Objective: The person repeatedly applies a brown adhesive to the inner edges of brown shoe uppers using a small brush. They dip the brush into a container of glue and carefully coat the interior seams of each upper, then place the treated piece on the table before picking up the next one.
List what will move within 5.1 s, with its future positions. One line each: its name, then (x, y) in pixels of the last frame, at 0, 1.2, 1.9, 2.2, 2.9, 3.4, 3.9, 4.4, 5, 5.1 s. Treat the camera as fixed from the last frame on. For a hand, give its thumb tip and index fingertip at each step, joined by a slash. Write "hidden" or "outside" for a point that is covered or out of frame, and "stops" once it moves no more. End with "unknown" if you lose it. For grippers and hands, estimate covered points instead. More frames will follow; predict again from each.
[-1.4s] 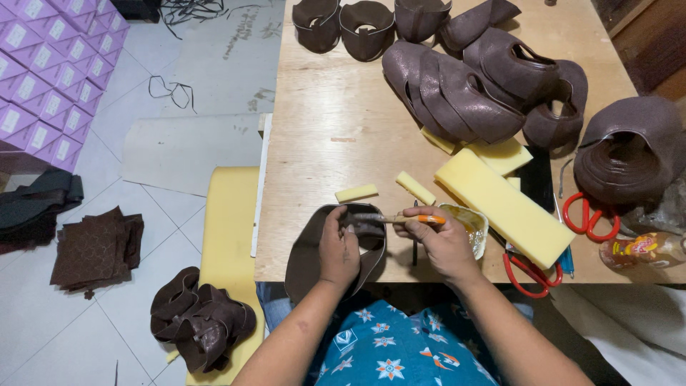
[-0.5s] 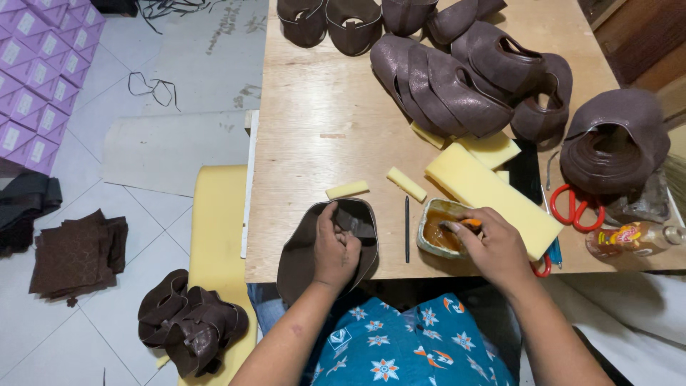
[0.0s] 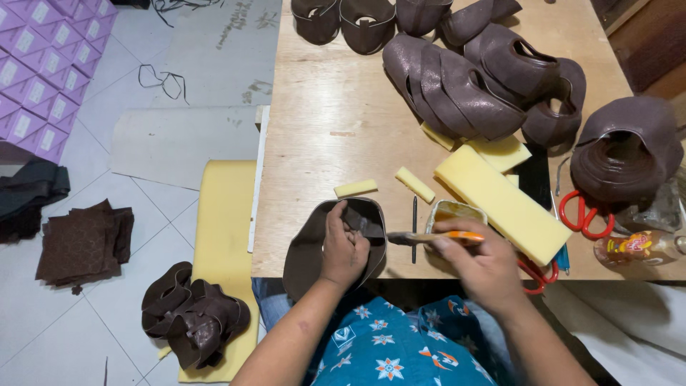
small glue brush with orange handle: (434, 237) (363, 226) (353, 221) (418, 223) (532, 218) (467, 225) (520, 227) (503, 231) (379, 215) (378, 212)
brown leather shoe upper: (325, 250) (311, 240) (343, 201) (326, 210) (315, 240) (322, 246) (329, 248) stops
left hand: (359, 236)/(342, 203) (347, 227)/(328, 192) (353, 209)/(334, 170) (354, 206)/(337, 170) (344, 226)/(329, 193) (354, 233)/(337, 200) (363, 235)/(344, 199) (361, 227)/(348, 201) (357, 229)/(338, 198) (357, 230)/(338, 198)
right hand: (441, 245)/(439, 231) (361, 233)/(362, 221) (347, 229)/(353, 217) (406, 235)/(421, 215) (525, 222)/(532, 210) (462, 230)/(469, 219) (512, 239)/(515, 222) (510, 234)/(505, 221) (382, 225)/(380, 212) (378, 224)/(375, 210)

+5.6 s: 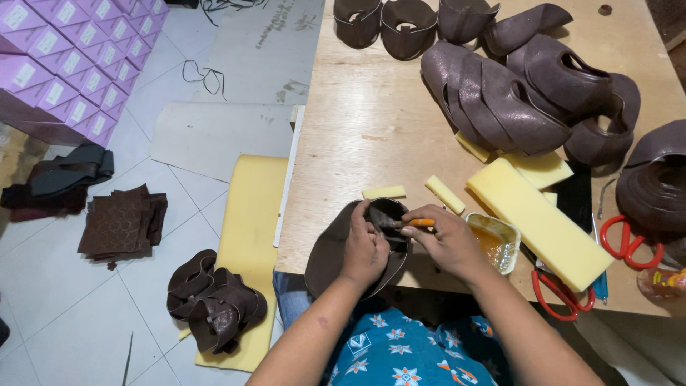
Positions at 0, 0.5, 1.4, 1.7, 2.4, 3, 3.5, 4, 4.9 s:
small glue brush with orange handle: (407, 223) (416, 226) (504, 235) (516, 235) (447, 203) (438, 207) (423, 233) (406, 237) (401, 231)
brown leather shoe upper: (349, 250) (351, 251) (344, 215) (350, 211) (354, 213) (383, 177) (415, 195) (415, 204) (411, 195)
left hand: (380, 236)/(364, 201) (384, 240)/(376, 206) (383, 230)/(396, 194) (380, 228)/(401, 196) (417, 250)/(414, 249) (402, 232)/(397, 219) (373, 238)/(389, 229) (371, 244)/(378, 222) (370, 248)/(380, 217)
right hand: (405, 229)/(405, 217) (412, 230)/(414, 222) (497, 237)/(504, 229) (515, 244)/(519, 234) (438, 214)/(439, 203) (421, 219)/(425, 214) (417, 241)/(420, 232) (398, 239)/(399, 231) (391, 234)/(392, 228)

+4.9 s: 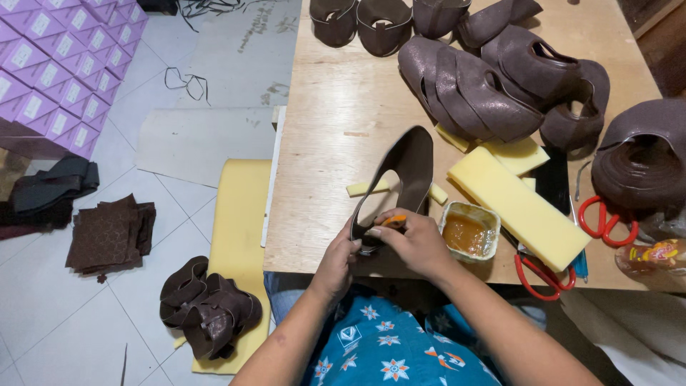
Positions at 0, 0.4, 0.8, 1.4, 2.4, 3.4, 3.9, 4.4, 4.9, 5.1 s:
small glue brush with orange handle: (386, 223) (423, 207) (478, 224) (440, 232) (423, 213) (405, 235) (404, 230) (397, 223) (396, 202) (427, 196)
brown leather shoe upper: (394, 188) (376, 179) (346, 172) (369, 181) (378, 182) (387, 191) (391, 188) (399, 205) (376, 186) (335, 205)
left hand: (357, 242)/(366, 212) (349, 240)/(353, 211) (363, 244)/(351, 217) (373, 243)/(363, 222) (371, 244)/(361, 226) (376, 244)/(359, 228) (374, 251)/(372, 229) (352, 242)/(362, 214) (351, 249)/(362, 226) (372, 244)/(390, 249)
right hand: (377, 227)/(378, 221) (436, 191)/(427, 197) (466, 224)/(476, 218) (439, 238)/(439, 229) (422, 207)/(424, 206) (403, 239)/(409, 229) (396, 232)/(400, 230) (396, 220)/(393, 217) (406, 181)/(400, 188) (442, 176)/(433, 182)

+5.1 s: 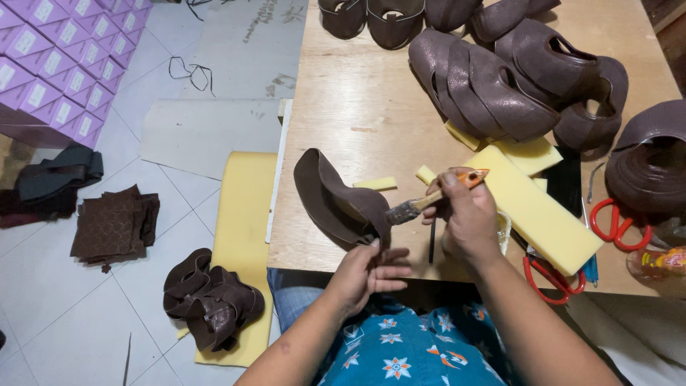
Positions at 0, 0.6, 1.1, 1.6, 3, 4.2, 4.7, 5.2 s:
small glue brush with orange handle: (436, 195) (506, 228) (438, 221) (454, 209) (512, 239) (402, 218) (398, 218) (413, 212)
brown leather shoe upper: (341, 202) (345, 189) (340, 197) (343, 222) (374, 241) (348, 239) (351, 249) (343, 250)
left hand: (377, 242)/(395, 247) (393, 210)/(383, 202) (376, 212)/(370, 213) (372, 216)/(370, 190) (401, 220)/(390, 203) (368, 214)/(358, 214) stops
right hand: (452, 175)/(442, 181) (499, 217)/(486, 209) (408, 227)/(402, 220) (423, 218)/(416, 214) (516, 239)/(516, 229) (398, 222)/(399, 213) (395, 225)/(394, 218) (410, 217)/(412, 208)

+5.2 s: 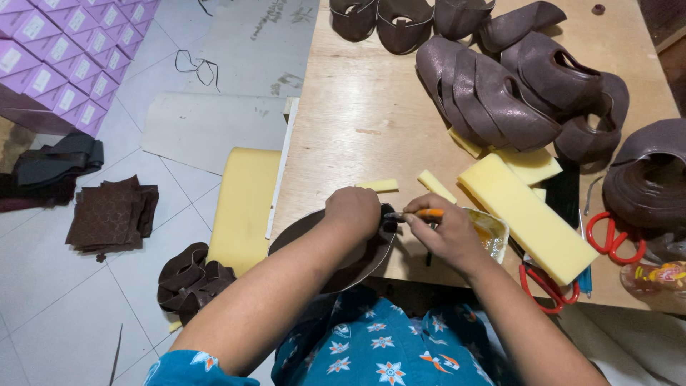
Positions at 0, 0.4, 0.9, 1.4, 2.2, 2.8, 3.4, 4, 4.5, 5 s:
small glue brush with orange handle: (413, 216) (411, 234) (411, 232) (393, 229) (556, 285) (609, 306) (542, 168) (498, 201) (429, 216) (417, 224)
brown leather shoe upper: (341, 250) (333, 258) (348, 263) (341, 264) (353, 182) (361, 59) (360, 38) stops
brown leather shoe upper: (517, 105) (517, 105) (517, 105) (517, 105) (517, 105) (517, 105) (517, 105) (434, 136) (361, 182) (333, 224)
left hand: (367, 220)/(361, 218) (372, 222)/(368, 212) (365, 233)/(354, 243) (363, 240)/(356, 246) (349, 145)/(354, 144) (357, 61)/(357, 58) (430, 174)/(427, 169) (380, 203)/(390, 198) (310, 206)/(286, 192) (390, 218)/(387, 218)
right hand: (410, 220)/(412, 211) (404, 231)/(411, 233) (407, 239)/(408, 230) (391, 243)/(384, 230) (561, 269)/(549, 258) (600, 295)/(591, 286) (531, 168)/(542, 142) (477, 183)/(472, 169) (402, 217)/(406, 193) (395, 235)/(400, 215)

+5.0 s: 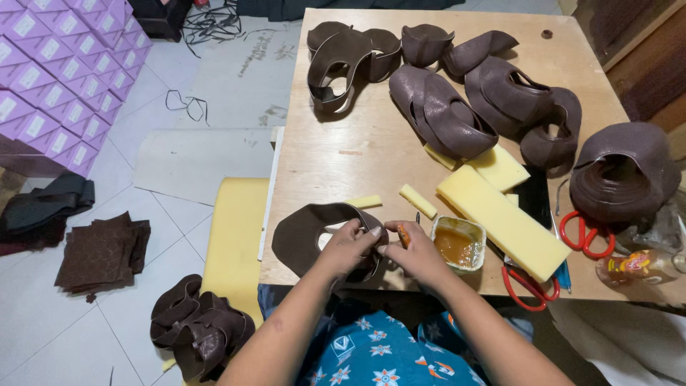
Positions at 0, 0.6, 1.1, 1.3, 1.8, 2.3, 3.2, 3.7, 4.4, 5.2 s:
small glue brush with orange handle: (404, 236) (397, 238) (404, 227) (406, 223) (415, 206) (485, 227) (499, 259) (398, 230) (406, 225) (398, 230)
brown leather shoe upper: (324, 242) (326, 241) (329, 242) (331, 243) (346, 256) stops
left hand: (377, 232)/(375, 233) (373, 227)/(380, 226) (365, 224)/(363, 227) (374, 231)/(366, 227) (381, 241)/(377, 219) (385, 250)/(371, 220) (381, 246)/(373, 221) (382, 248)/(370, 221) (384, 252)/(366, 217) (382, 251)/(362, 213)
right hand: (383, 248)/(387, 229) (380, 248)/(390, 228) (398, 234)/(407, 229) (401, 232)/(410, 232) (410, 217)/(417, 210) (478, 220)/(482, 220) (482, 258)/(479, 250) (390, 233)/(396, 223) (405, 229)/(404, 222) (403, 234)/(402, 227)

